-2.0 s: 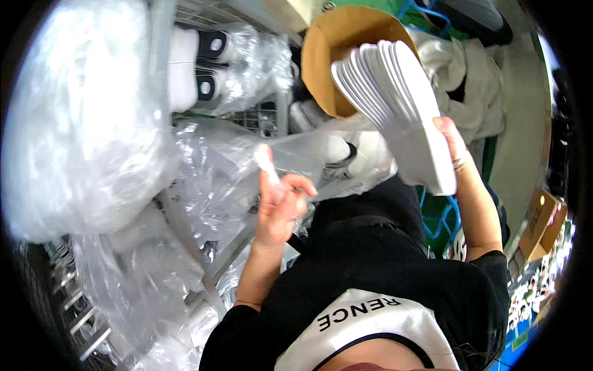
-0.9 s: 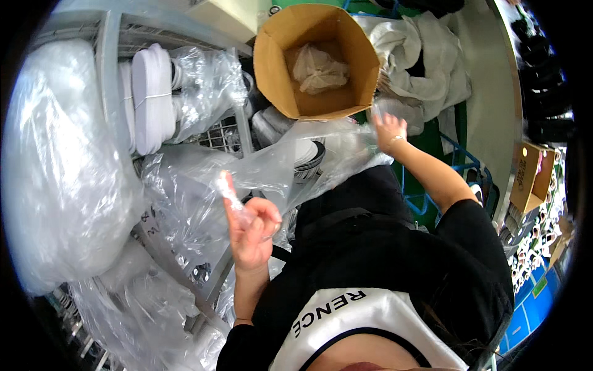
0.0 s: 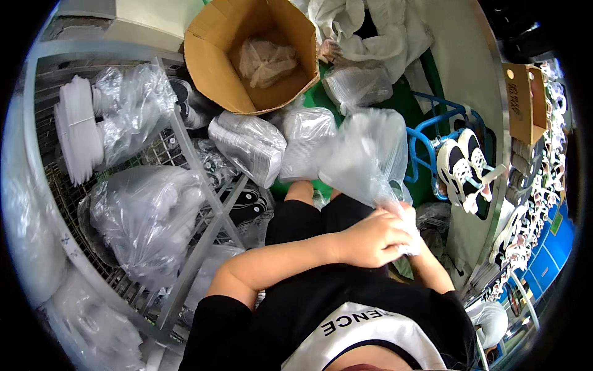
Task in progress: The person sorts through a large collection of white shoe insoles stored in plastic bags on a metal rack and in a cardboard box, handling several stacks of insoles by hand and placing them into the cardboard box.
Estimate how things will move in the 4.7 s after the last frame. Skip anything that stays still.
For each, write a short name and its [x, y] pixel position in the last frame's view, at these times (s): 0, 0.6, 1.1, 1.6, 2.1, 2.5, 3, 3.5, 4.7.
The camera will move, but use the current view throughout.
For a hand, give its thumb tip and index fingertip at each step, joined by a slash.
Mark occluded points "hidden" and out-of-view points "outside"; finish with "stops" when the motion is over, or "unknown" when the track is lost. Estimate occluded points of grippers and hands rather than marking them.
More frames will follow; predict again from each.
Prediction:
clear plastic bag of black-and-white insoles: [366, 156] [357, 167] [362, 168] [360, 162] [346, 143] [339, 132] [336, 132] [320, 150] [328, 138]
clear bag packed with white insoles: [246, 147] [270, 138] [268, 151] [271, 158] [266, 156] [270, 141] stops
left hand: [400, 251]/[409, 245] [290, 149]/[287, 127] [283, 166]/[280, 163] [278, 176]/[273, 178] [270, 170]/[266, 172] [317, 171]/[308, 136] [330, 177]/[334, 168] [259, 172]/[265, 163] [256, 174]/[242, 156]
right hand: [378, 215]/[381, 209] [374, 195]/[375, 196] [387, 197]/[388, 203] [378, 212]/[375, 212] [374, 199]/[373, 201] [349, 187]/[350, 187] [371, 201]/[361, 193] [401, 172]/[401, 145] [416, 158]/[407, 136]

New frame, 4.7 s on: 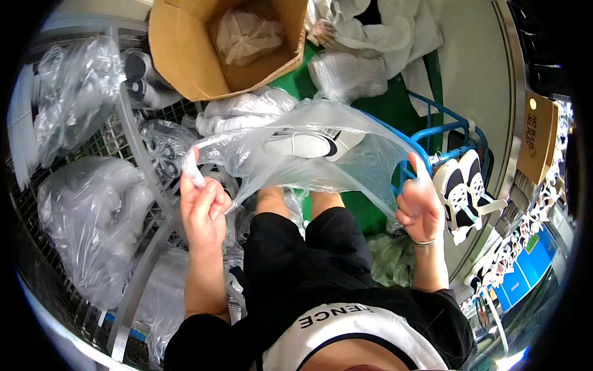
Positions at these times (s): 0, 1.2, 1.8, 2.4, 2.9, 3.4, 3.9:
clear plastic bag of black-and-white insoles: [310, 148] [326, 127] [334, 129] [339, 129] [320, 133] [311, 128] [316, 126]
left hand: [208, 186]/[195, 156] [374, 184]/[372, 168] [333, 157]/[336, 144] [332, 153]/[334, 151] [337, 153]/[332, 154] [344, 149]/[339, 146] [333, 144]/[330, 140]
right hand: [420, 193]/[411, 158] [379, 185]/[375, 162] [345, 150]/[334, 149] [355, 142]/[343, 144] [343, 173]/[351, 156] [351, 158]/[345, 155] [351, 147]/[353, 134]

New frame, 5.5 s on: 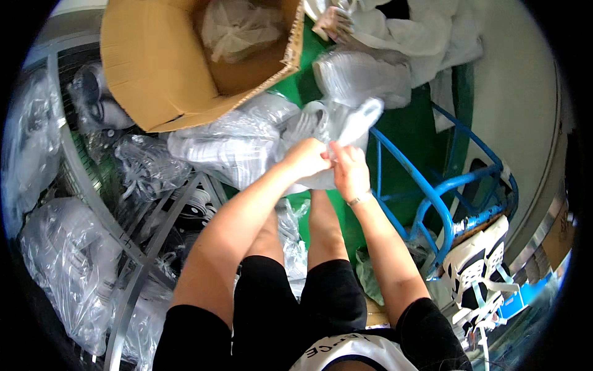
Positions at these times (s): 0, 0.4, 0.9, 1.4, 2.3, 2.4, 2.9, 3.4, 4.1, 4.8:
clear plastic bag of black-and-white insoles: [326, 134] [324, 133] [324, 136] [323, 135] [351, 144] [347, 144] [330, 147] outside [223, 51] [223, 51]
translucent plastic bag of white insoles: [241, 28] [241, 28] [241, 28] [241, 28] [248, 30] [239, 31] [157, 26] [98, 225] [129, 226] [228, 194]
left hand: [332, 163]/[323, 161] [334, 156]/[332, 147] [324, 151]/[325, 148] [314, 177]/[312, 171] [240, 54]/[238, 46] [239, 48]/[235, 44] [78, 87]/[88, 61] [65, 292]/[54, 269] [164, 308]/[152, 308] [223, 244]/[227, 243]
right hand: [339, 164]/[336, 146] [335, 160]/[337, 144] [342, 169]/[339, 164] [325, 170]/[330, 151] [310, 152]/[317, 145] [309, 151]/[315, 144] [362, 170]/[355, 151] outside [156, 316]/[138, 294] [257, 287]/[233, 259]

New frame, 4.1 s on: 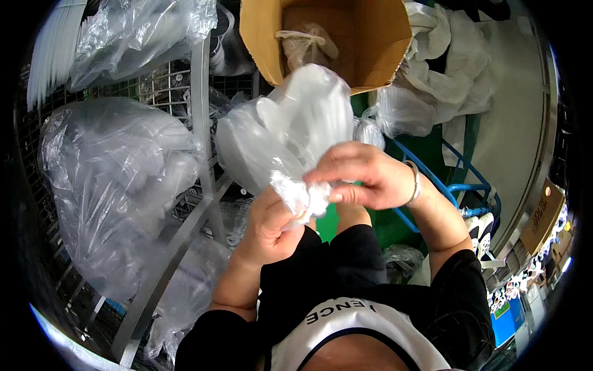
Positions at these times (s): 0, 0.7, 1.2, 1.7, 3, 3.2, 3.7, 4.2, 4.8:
banded stack of white insoles: [56, 46] [56, 46] [56, 46] [56, 46] [56, 46] [56, 46] hidden [347, 235] [331, 169]
translucent plastic bag of white insoles: [289, 134] [351, 144] [346, 142] [339, 147] [341, 157] [342, 164] [354, 178] [375, 164] [389, 162]
left hand: [299, 216]/[308, 205] [326, 183]/[334, 181] [307, 161]/[292, 144] [269, 143]/[268, 135] [256, 142]/[255, 105] unknown
right hand: [334, 200]/[315, 181] [387, 193]/[383, 168] [334, 168]/[337, 170] [371, 166]/[375, 161] [403, 154]/[387, 153] [400, 153]/[384, 152] [390, 177]/[389, 169] [403, 147]/[399, 154] [412, 231]/[414, 192]

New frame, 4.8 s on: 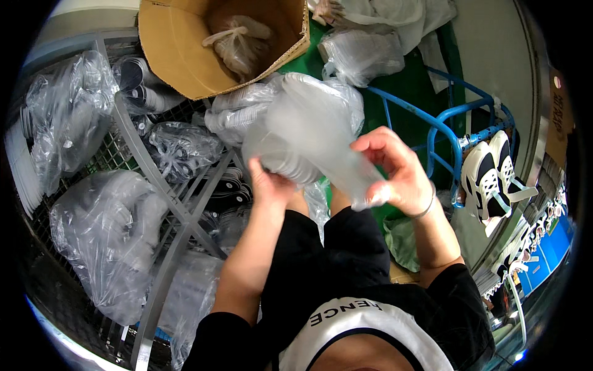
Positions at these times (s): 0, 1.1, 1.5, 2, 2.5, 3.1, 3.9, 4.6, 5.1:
banded stack of white insoles: [289, 151] [292, 168] [280, 153] [308, 140] hidden hidden hidden hidden hidden
banded stack of white insoles: [22, 169] [22, 169] [29, 156] hidden [291, 168] [306, 134] [326, 154] hidden hidden
translucent plastic bag of white insoles: [310, 125] [261, 166] [264, 143] [303, 130] [354, 106] [323, 143] [334, 162] [382, 120] [357, 127]
left hand: [256, 150]/[279, 141] [26, 179]/[24, 195] [24, 191]/[39, 181] [28, 229]/[28, 177] [235, 212]/[268, 204] [306, 153]/[330, 144] [264, 246]/[269, 239] [366, 149]/[371, 132] [326, 137]/[328, 135]
right hand: [362, 202]/[358, 149] [386, 121]/[350, 116] [390, 119]/[356, 113] [368, 111]/[369, 92] [390, 131]/[370, 124] [341, 235]/[336, 186] [394, 230]/[404, 217] [334, 190]/[329, 184] [323, 184]/[330, 174]

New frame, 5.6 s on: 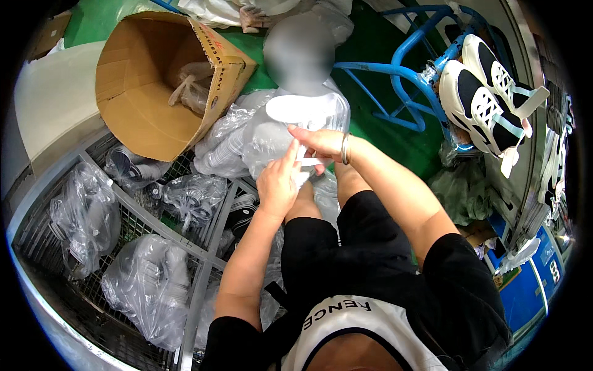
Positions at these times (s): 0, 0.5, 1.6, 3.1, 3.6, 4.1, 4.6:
translucent plastic bag of white insoles: [298, 125] [299, 116] [299, 85] [295, 89] [297, 92] stops
left hand: [302, 165]/[299, 143] [282, 145]/[294, 143] [314, 116]/[313, 109] [307, 99]/[306, 101] [310, 105]/[303, 101] [301, 103]/[304, 108] [301, 98]/[302, 104]
right hand: [291, 129]/[301, 162] [310, 163]/[277, 139] [310, 124]/[301, 103] [307, 106]/[311, 90] [316, 103]/[312, 97] [311, 105]/[302, 98] [314, 107]/[305, 94]

